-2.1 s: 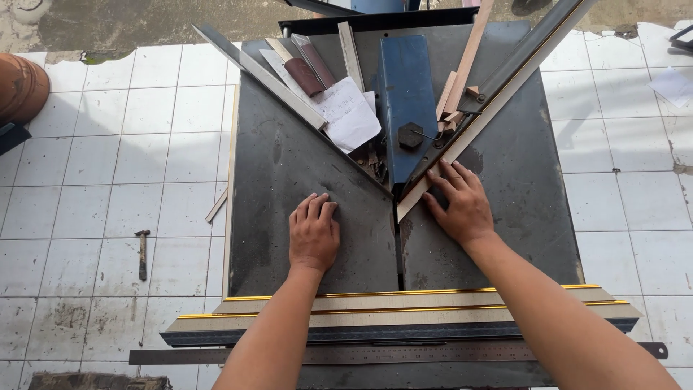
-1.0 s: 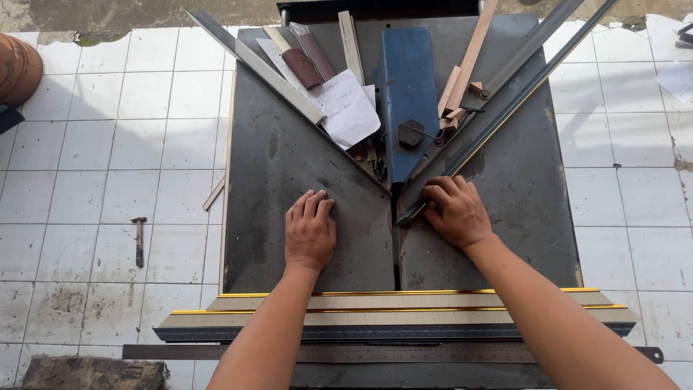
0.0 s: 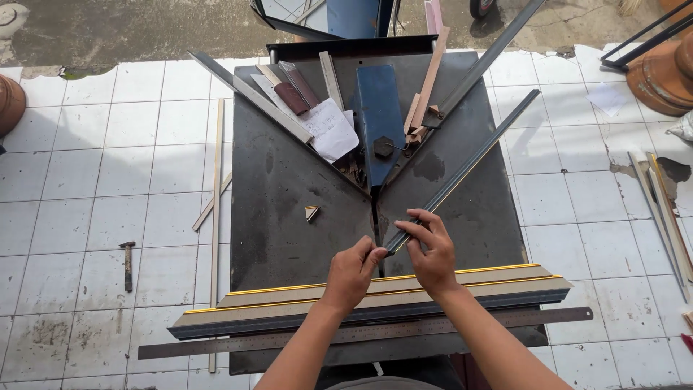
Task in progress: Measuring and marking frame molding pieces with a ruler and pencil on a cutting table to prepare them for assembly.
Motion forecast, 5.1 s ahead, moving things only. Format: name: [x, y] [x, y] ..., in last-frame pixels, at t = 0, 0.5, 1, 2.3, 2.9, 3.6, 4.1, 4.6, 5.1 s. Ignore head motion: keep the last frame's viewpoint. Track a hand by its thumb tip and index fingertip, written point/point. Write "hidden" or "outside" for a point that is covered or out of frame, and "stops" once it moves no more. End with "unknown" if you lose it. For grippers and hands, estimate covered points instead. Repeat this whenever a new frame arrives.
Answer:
short gold-edged molding piece: [466, 170] [534, 142] [370, 301] [402, 298] [398, 305] stops
left hand: [382, 247]/[376, 262] [428, 306]/[413, 317] [321, 305]/[306, 300] [248, 328]/[224, 326] [240, 319]/[220, 315] [241, 319]/[220, 314] [241, 317]/[221, 313] [243, 319]/[222, 314] [244, 329]/[220, 330]
right hand: [415, 234]/[398, 222] [497, 213]/[476, 211] [456, 299]/[451, 284] [476, 282]/[473, 277] [478, 298]/[471, 277] [478, 314]/[472, 282] [479, 313]/[473, 283] [478, 313]/[472, 282] [472, 324]/[459, 282]

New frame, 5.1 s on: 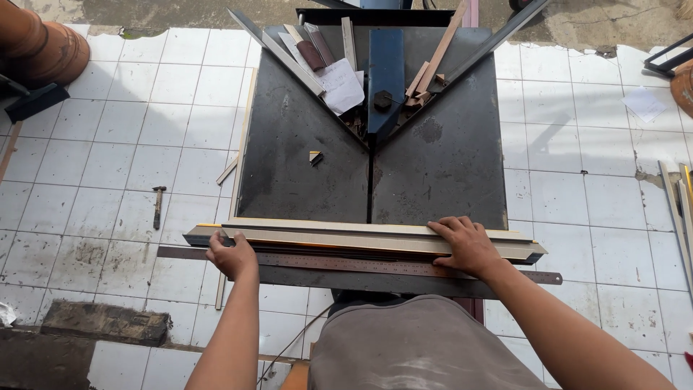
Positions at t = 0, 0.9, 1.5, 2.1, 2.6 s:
short gold-edged molding piece: [374, 241] [355, 223] [399, 197] [538, 176] outside
stack of gold-edged molding pieces: [365, 238] [358, 217] [389, 184] [530, 163] outside
left hand: [239, 237]/[220, 235] [290, 204]/[287, 234] [362, 151]/[362, 150] [585, 188]/[570, 172] outside
right hand: [436, 263]/[430, 225] [430, 238]/[430, 227] [475, 258]/[472, 227] [622, 287]/[630, 254] outside

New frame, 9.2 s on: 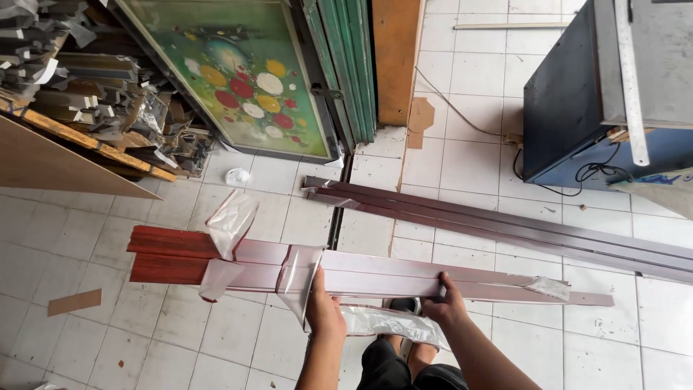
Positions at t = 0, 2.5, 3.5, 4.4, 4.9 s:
bundle of long dark red moldings: [384, 277] [442, 237] [616, 188] outside outside
left hand: [318, 269]/[315, 265] [420, 247]/[409, 244] [541, 90]/[505, 125] [675, 15]/[622, 55] outside
right hand: [441, 270]/[438, 276] [468, 232]/[467, 233] outside outside outside

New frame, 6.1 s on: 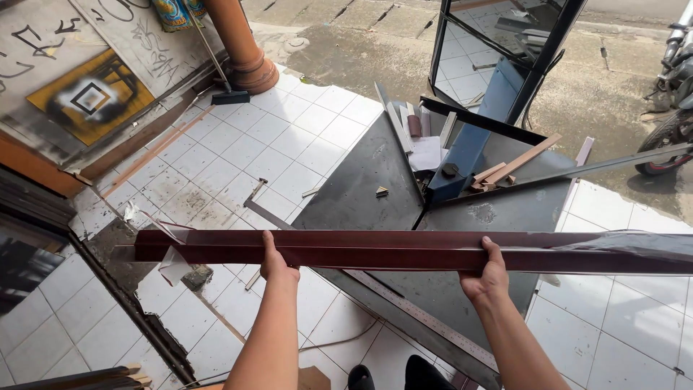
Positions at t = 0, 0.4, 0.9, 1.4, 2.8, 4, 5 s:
bundle of long dark red moldings: [412, 251] [378, 217] [349, 219] [350, 229] [367, 248] [368, 243] [359, 231]
left hand: [267, 228]/[272, 252] [273, 181]/[276, 206] [278, 163]/[279, 187] [285, 169]/[279, 199] [335, 241]/[346, 218] [347, 237]/[353, 216] [354, 236]/[355, 210]
right hand: [484, 238]/[485, 246] [422, 206]/[425, 221] [394, 220]/[395, 237] [390, 232]/[384, 251] [403, 277]/[407, 251] [378, 246]/[381, 246] [370, 195]/[376, 193]

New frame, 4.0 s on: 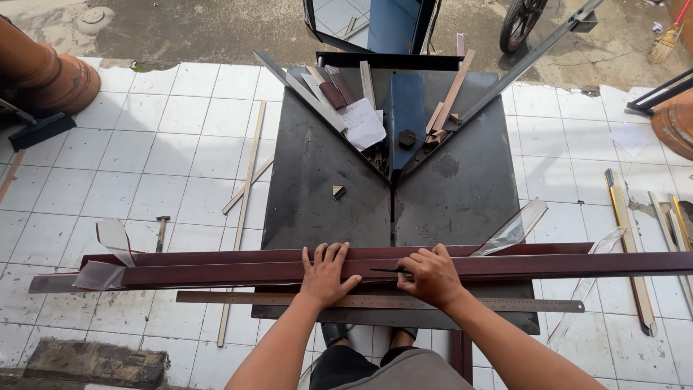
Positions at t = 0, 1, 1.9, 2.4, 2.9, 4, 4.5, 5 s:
bundle of long dark red moldings: [379, 266] [355, 248] [387, 273] [387, 271] [382, 282] [393, 296] [385, 297] [385, 297]
single long dark red molding: hidden hidden hidden hidden hidden [384, 265] [385, 263] [355, 260]
left hand: [358, 277]/[347, 245] [361, 269]/[345, 237] [346, 297]/[332, 258] [331, 278]/[327, 257] [321, 293]/[318, 277] [351, 273]/[355, 255] [331, 269]/[334, 249] [273, 263]/[274, 242]
right hand: [401, 271]/[403, 268] [359, 215]/[360, 206] [446, 281]/[447, 254] [452, 287]/[450, 262] [449, 295]/[437, 260] [481, 310]/[472, 287] [471, 289]/[473, 270] [442, 272]/[435, 255]

